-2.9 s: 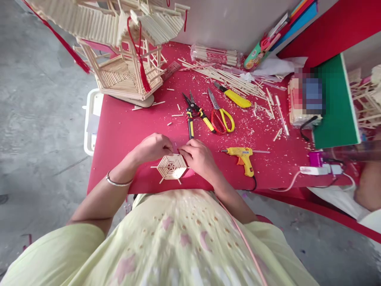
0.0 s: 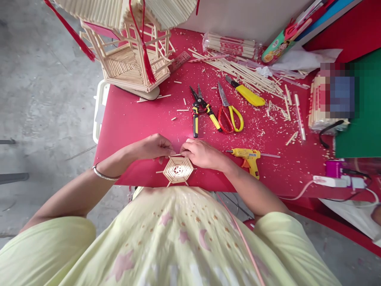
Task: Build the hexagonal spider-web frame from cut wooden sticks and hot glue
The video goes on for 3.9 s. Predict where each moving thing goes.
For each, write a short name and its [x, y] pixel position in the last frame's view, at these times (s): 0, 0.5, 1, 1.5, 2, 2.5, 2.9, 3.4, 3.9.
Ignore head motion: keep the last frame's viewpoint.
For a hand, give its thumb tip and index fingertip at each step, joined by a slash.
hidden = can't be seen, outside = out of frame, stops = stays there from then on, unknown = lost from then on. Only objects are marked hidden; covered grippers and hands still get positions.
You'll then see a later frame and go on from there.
right hand: [182, 152]/[182, 155] [182, 153]/[181, 156] [182, 154]/[181, 157] [185, 156]/[184, 160] [185, 156]/[184, 160] [186, 157]/[183, 161] [186, 158]/[184, 162] [245, 167]/[243, 162] [252, 170]/[256, 162]

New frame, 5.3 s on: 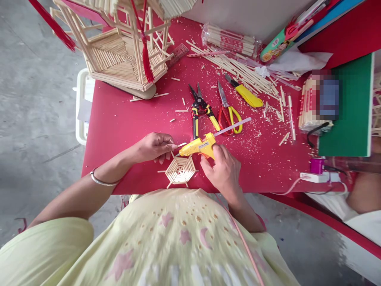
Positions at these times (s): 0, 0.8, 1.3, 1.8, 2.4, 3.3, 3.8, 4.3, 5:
yellow hot glue gun: [201, 147] [204, 147] [214, 151] [215, 151] [212, 150] [239, 159] stops
short wooden stick: [179, 145] [180, 146] [180, 147] [180, 148] [180, 148] [180, 149] [180, 152] [179, 158] [179, 162]
left hand: [180, 148]/[172, 153] [179, 148]/[172, 153] [180, 149]/[171, 155] [179, 149]/[171, 155] [179, 149]/[170, 155] [180, 150]/[171, 156] [179, 154]/[170, 160] [177, 159]/[170, 162] [176, 161]/[168, 164]
right hand: [204, 156]/[209, 148] [207, 157]/[211, 149] [218, 159]/[222, 153] [220, 160]/[222, 153] [217, 159]/[219, 153] [235, 166]/[246, 162] [193, 172]/[193, 170] [190, 173]/[190, 173] [191, 173]/[190, 173]

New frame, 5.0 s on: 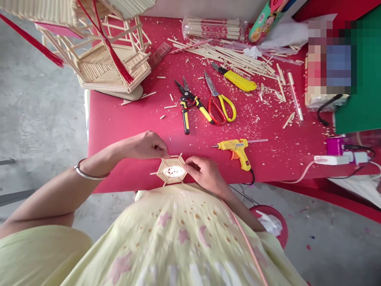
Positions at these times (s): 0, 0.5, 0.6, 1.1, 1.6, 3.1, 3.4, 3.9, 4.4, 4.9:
hexagonal stick web frame: [172, 171] [172, 170] [172, 170] [172, 170] [171, 171] [172, 169] [173, 166] [170, 160] stops
short wooden stick: [171, 156] [172, 157] [171, 157] [170, 157] [169, 158] [171, 157] [174, 153] [171, 148] stops
left hand: [166, 155]/[160, 159] [167, 156]/[161, 160] [167, 156]/[162, 161] [167, 154]/[165, 159] [172, 158]/[169, 160] unknown
right hand: [183, 165]/[184, 166] [183, 165]/[183, 166] [183, 165]/[183, 166] [183, 166]/[184, 166] [183, 166]/[184, 166] [184, 165]/[185, 165] [186, 163]/[187, 159] [188, 150]/[185, 142] [181, 145]/[170, 137] [181, 145]/[168, 137]

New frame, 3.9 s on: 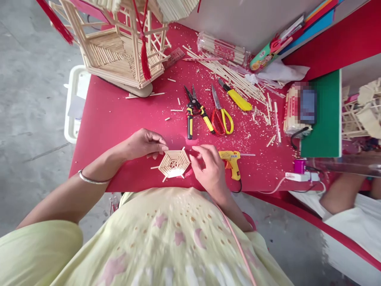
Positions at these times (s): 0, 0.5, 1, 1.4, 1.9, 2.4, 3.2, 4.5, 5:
hexagonal stick web frame: [174, 164] [173, 163] [173, 163] [174, 163] [175, 160] [172, 157] stops
left hand: [171, 150]/[165, 152] [170, 150]/[166, 152] [170, 149]/[166, 151] [169, 149]/[165, 151] [170, 145]/[167, 147] [168, 143]/[164, 145] [166, 141]/[163, 144] [168, 144]/[166, 142] [169, 141]/[168, 138]
right hand: [193, 156]/[192, 148] [187, 150]/[178, 141] [186, 150]/[176, 140] [198, 145]/[191, 133] [235, 145]/[236, 140] [194, 159]/[195, 149] [198, 167]/[198, 156] [185, 159]/[182, 157] [186, 158]/[184, 157]

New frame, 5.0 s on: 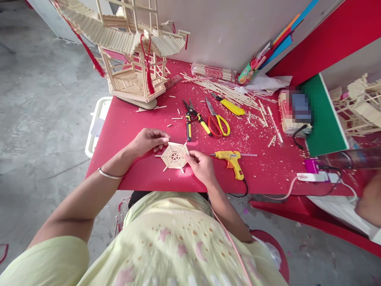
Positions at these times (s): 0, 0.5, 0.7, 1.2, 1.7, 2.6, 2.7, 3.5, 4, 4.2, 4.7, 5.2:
red and yellow scissors: [216, 121] [216, 121] [216, 121] [216, 121] [216, 121] [216, 121] [216, 121] [216, 121] [216, 121] [216, 121] [218, 113] [198, 121]
thin wooden stick: [160, 107] [160, 107] [160, 107] [160, 107] [160, 107] [163, 107] [162, 110] [170, 140] [172, 135] [180, 124] [170, 115] [179, 107]
left hand: [170, 140]/[169, 139] [172, 141]/[172, 147] [170, 148]/[168, 149] [161, 131]/[149, 139] [155, 130]/[155, 125] [140, 115]/[141, 115] [138, 113]/[140, 113] [163, 141]/[164, 142] [168, 139]/[169, 140] [177, 129]/[177, 135] [173, 117]/[174, 115] [182, 109]/[184, 109]
right hand: [185, 155]/[184, 156] [189, 154]/[188, 155] [190, 153]/[189, 155] [188, 157]/[189, 150] [199, 163]/[197, 156] [170, 110]/[168, 109] [163, 110]/[165, 107] [177, 138]/[175, 140] [207, 157]/[200, 156] [213, 136]/[208, 134] [216, 123]/[221, 107] [192, 131]/[197, 114]

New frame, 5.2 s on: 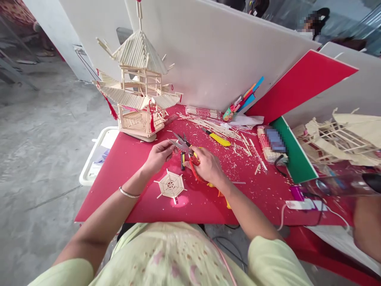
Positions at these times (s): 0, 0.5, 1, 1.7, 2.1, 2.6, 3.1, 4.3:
red and yellow scissors: [190, 153] [193, 150] [193, 149] [195, 152] [195, 149] [184, 156] [184, 156] [209, 152]
thin wooden stick: [174, 143] [179, 138] [180, 138] [183, 141] [177, 140] [176, 136] [179, 136] [166, 164]
left hand: [177, 146]/[178, 145] [180, 141]/[181, 139] [182, 140]/[182, 143] [183, 142]/[184, 144] [180, 143]/[179, 142] [179, 149]/[178, 141] [181, 149]/[180, 142] [160, 166]/[161, 167]
right hand: [185, 162]/[189, 148] [188, 155]/[192, 146] [188, 155]/[192, 142] [192, 154]/[194, 150] [190, 156]/[197, 146] [176, 160]/[183, 151] [178, 158]/[183, 154] [207, 155]/[213, 147]

